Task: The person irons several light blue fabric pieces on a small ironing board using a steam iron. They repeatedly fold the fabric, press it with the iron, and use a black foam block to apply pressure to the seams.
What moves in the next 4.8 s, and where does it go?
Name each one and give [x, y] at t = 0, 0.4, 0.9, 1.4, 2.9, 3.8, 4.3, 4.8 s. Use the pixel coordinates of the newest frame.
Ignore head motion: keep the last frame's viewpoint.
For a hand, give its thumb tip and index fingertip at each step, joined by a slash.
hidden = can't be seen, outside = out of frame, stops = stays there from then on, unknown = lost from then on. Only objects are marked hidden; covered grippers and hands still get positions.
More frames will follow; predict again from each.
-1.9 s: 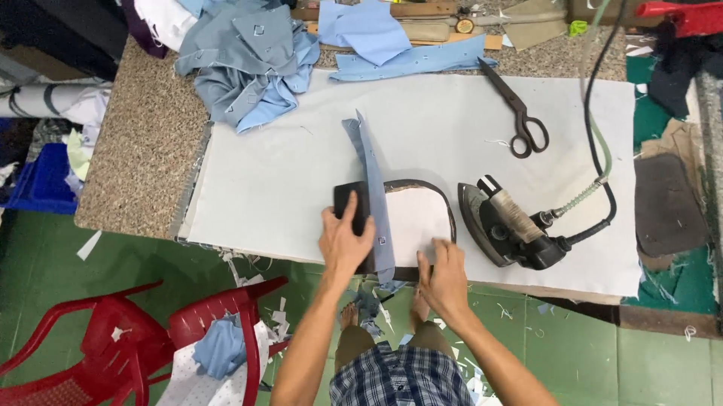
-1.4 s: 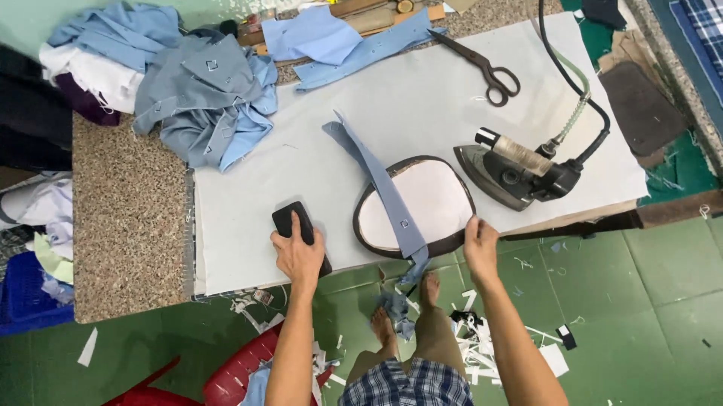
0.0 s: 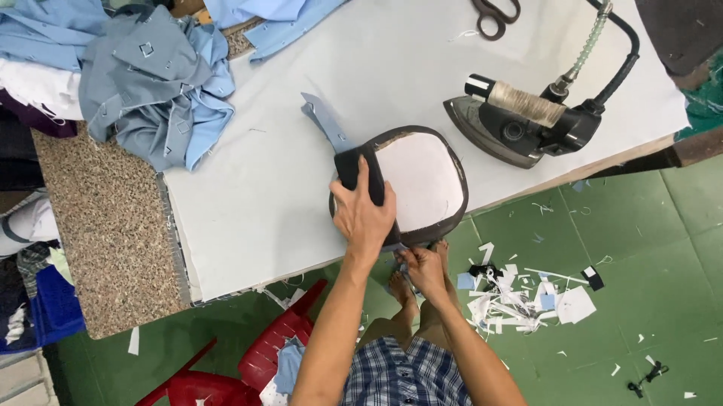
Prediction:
black foam block: [365, 192] [362, 182] [280, 217] stops
steam iron: [520, 124] [520, 124] [520, 124] [520, 124] [515, 121] [398, 162] [403, 202] [401, 210]
grey-blue patterned collar strip: [364, 184] [355, 177] [364, 194] [381, 196] [388, 192] [376, 196] [363, 200] [355, 165]
left hand: [387, 186]/[363, 159] [381, 175]/[356, 150] [350, 210]/[332, 193] [400, 249]/[408, 231] [402, 232]/[386, 167] [400, 237]/[365, 164] [379, 203]/[360, 146] [362, 167]/[363, 135]
right hand: [404, 250]/[405, 265] [402, 246]/[409, 264] [446, 258]/[441, 249] [353, 142]/[389, 150] [495, 111]/[498, 87] [377, 124]/[406, 129] [385, 166]/[413, 173] [380, 185]/[409, 196]

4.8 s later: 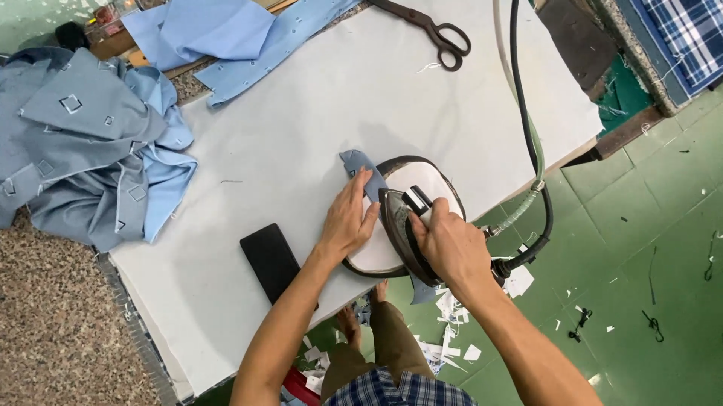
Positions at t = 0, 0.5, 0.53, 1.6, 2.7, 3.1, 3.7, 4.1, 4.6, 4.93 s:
black foam block: [277, 268] [277, 268] [277, 268] [277, 268] [277, 268] [277, 268] [277, 268] [255, 230] [290, 242] [402, 206]
steam iron: [427, 239] [404, 182] [402, 180] [421, 230] [416, 224] [412, 219] [411, 208] [411, 208] [424, 196] [494, 149]
grey-blue patterned collar strip: [376, 203] [394, 219] [394, 219] [372, 186] [368, 190] [364, 187] [400, 241] stops
left hand: [377, 203]/[366, 170] [359, 215]/[330, 170] [358, 214]/[330, 171] [374, 199]/[363, 166] [369, 203]/[361, 167] [367, 202]/[350, 165] [319, 269]/[275, 245] [282, 232]/[269, 210] [306, 234]/[274, 214] [425, 200]/[400, 174]
right hand: [410, 219]/[436, 224] [378, 153]/[404, 157] [378, 152]/[402, 152] [406, 213]/[430, 214] [400, 195]/[422, 202] [397, 191]/[420, 198] [394, 174]/[416, 175] [391, 180]/[414, 181] [400, 180]/[417, 176] [472, 127]/[484, 120]

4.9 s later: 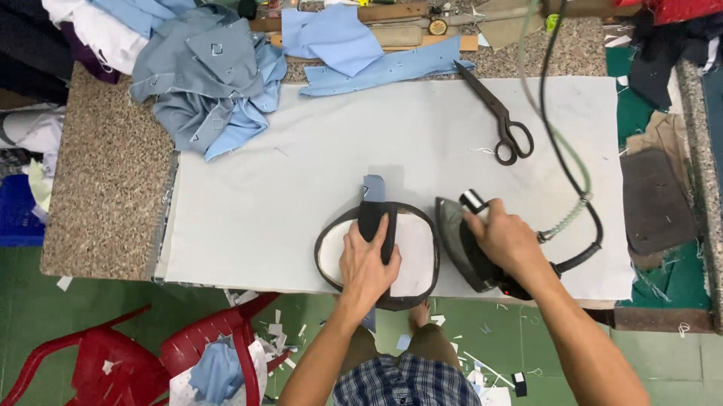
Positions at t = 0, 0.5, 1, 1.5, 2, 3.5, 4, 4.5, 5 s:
black foam block: [377, 244] [374, 240] [367, 265] [366, 249] [366, 255] [293, 222] stops
steam iron: [483, 247] [499, 239] stops
grey-blue patterned collar strip: [374, 194] [374, 194] [369, 213] [370, 206] [372, 211] [370, 252] [368, 239] [369, 240] [368, 267]
left hand: [393, 249]/[385, 217] [394, 241]/[384, 214] [385, 273]/[377, 244] [383, 247]/[374, 222] [384, 253]/[375, 227] [387, 299]/[375, 264] [396, 274]/[375, 241] [393, 273]/[376, 241] [373, 287]/[376, 238]
right hand: [465, 215]/[486, 217] [510, 262]/[517, 237] [382, 313]/[384, 319] [378, 314]/[382, 321] [387, 317]/[392, 326] [413, 224]/[377, 221] [403, 226]/[381, 225] [473, 248]/[484, 220] [482, 220]/[500, 201]

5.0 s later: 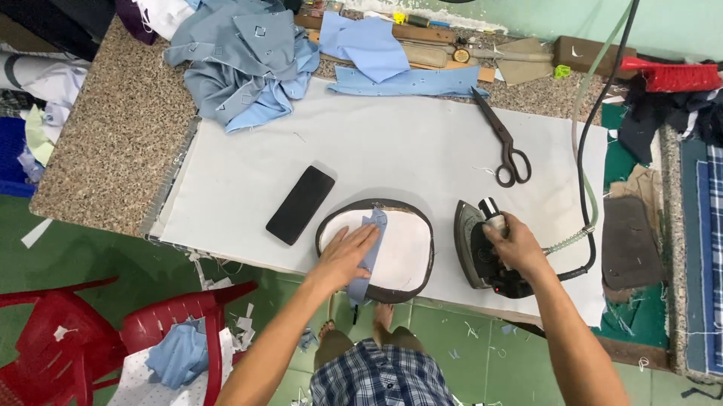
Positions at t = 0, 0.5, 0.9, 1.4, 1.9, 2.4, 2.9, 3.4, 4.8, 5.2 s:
steam iron: [493, 250] [395, 234] [395, 240] [387, 269] [388, 265] [389, 272] [393, 264] [397, 236] [383, 249] [381, 250]
grey-blue patterned collar strip: [367, 257] [366, 257] [358, 262] [364, 247] [363, 254] [365, 257] [366, 256] [366, 258] [359, 275] [359, 275]
left hand: [369, 276]/[379, 230] [368, 278]/[362, 219] [370, 282]/[353, 220] [366, 251]/[362, 222] [358, 243]/[358, 230] [364, 247]/[362, 230] [362, 245]/[361, 229] [361, 240]/[361, 224] [318, 195]/[303, 166] [318, 196]/[303, 165]
right hand: [481, 229]/[498, 215] [383, 209]/[405, 214] [394, 200]/[412, 215] [389, 234]/[406, 254] [394, 233]/[419, 241] [390, 240]/[407, 259] [391, 236]/[411, 251] [393, 208]/[412, 220] [379, 217]/[397, 233] [379, 217]/[398, 233]

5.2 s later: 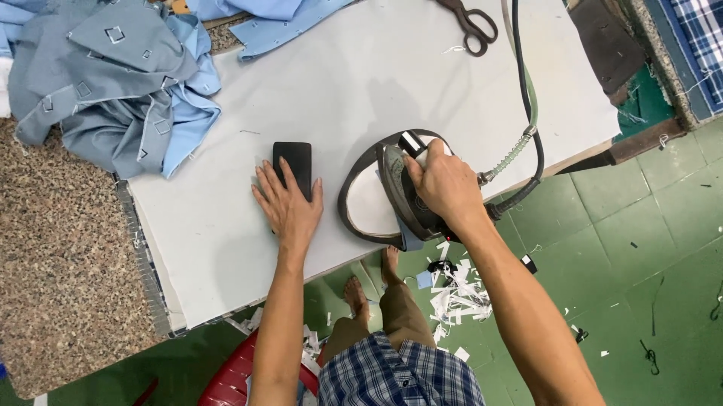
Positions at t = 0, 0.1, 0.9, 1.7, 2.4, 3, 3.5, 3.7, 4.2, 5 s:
black foam block: [293, 185] [293, 185] [293, 185] [295, 203] [405, 199] [411, 155] [402, 153] [402, 154] [398, 162] [387, 167]
steam iron: [423, 191] [422, 191] [422, 191] [422, 188] [443, 168] [526, 130] stops
left hand: [319, 180]/[281, 159] [319, 180]/[282, 160] [320, 179]/[282, 160] [317, 200]/[281, 181] [421, 209]/[397, 184] [429, 152]/[408, 138] [424, 149]/[405, 136] [424, 149]/[405, 136] [418, 158]/[401, 140] [424, 169]/[397, 152]
right hand: [407, 160]/[431, 165] [408, 161]/[432, 163] [408, 161]/[431, 165] [405, 162]/[429, 163] [440, 163]/[450, 152] [517, 71]/[509, 61] [467, 39]/[461, 40] [460, 49]/[460, 53] [534, 185]/[512, 168] [410, 252]/[413, 260]

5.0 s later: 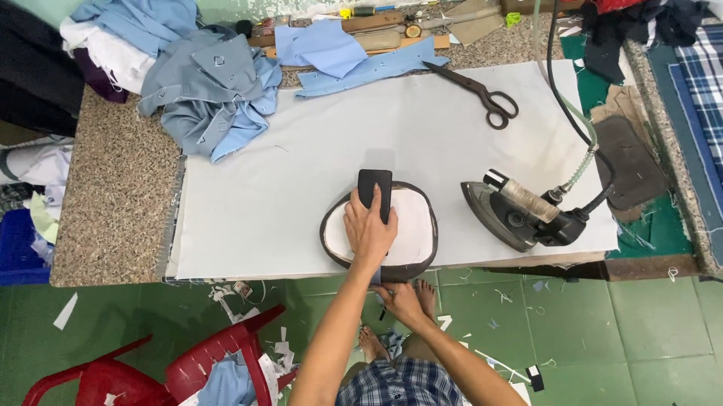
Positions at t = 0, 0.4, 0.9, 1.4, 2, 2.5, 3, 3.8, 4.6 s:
black foam block: [374, 203] [375, 225] [361, 128] stops
steam iron: [517, 213] [517, 213] [517, 213] [517, 213] [517, 213] [517, 213] [517, 213] [488, 191] [494, 186]
grey-blue patterned collar strip: [376, 274] [380, 286] [389, 250] [272, 233] [127, 190] [117, 194] stops
long light blue fabric piece: [373, 70] [373, 70] [373, 70] [373, 70] [373, 70] [373, 70] [373, 70] [375, 86] [332, 122]
left hand: [394, 210]/[377, 189] [394, 230]/[378, 208] [389, 262]/[392, 198] [236, 267]/[228, 254] [120, 225]/[117, 231] [107, 220]/[73, 223] [322, 172]/[314, 155] [305, 99]/[307, 109] [312, 117]/[314, 134]
right hand: [376, 287]/[378, 296] [384, 290]/[389, 295] [417, 267]/[417, 270] [343, 217]/[325, 205] [184, 195]/[188, 185] [179, 199]/[181, 178] [433, 177]/[435, 164] [481, 167]/[490, 160] [478, 171]/[488, 160]

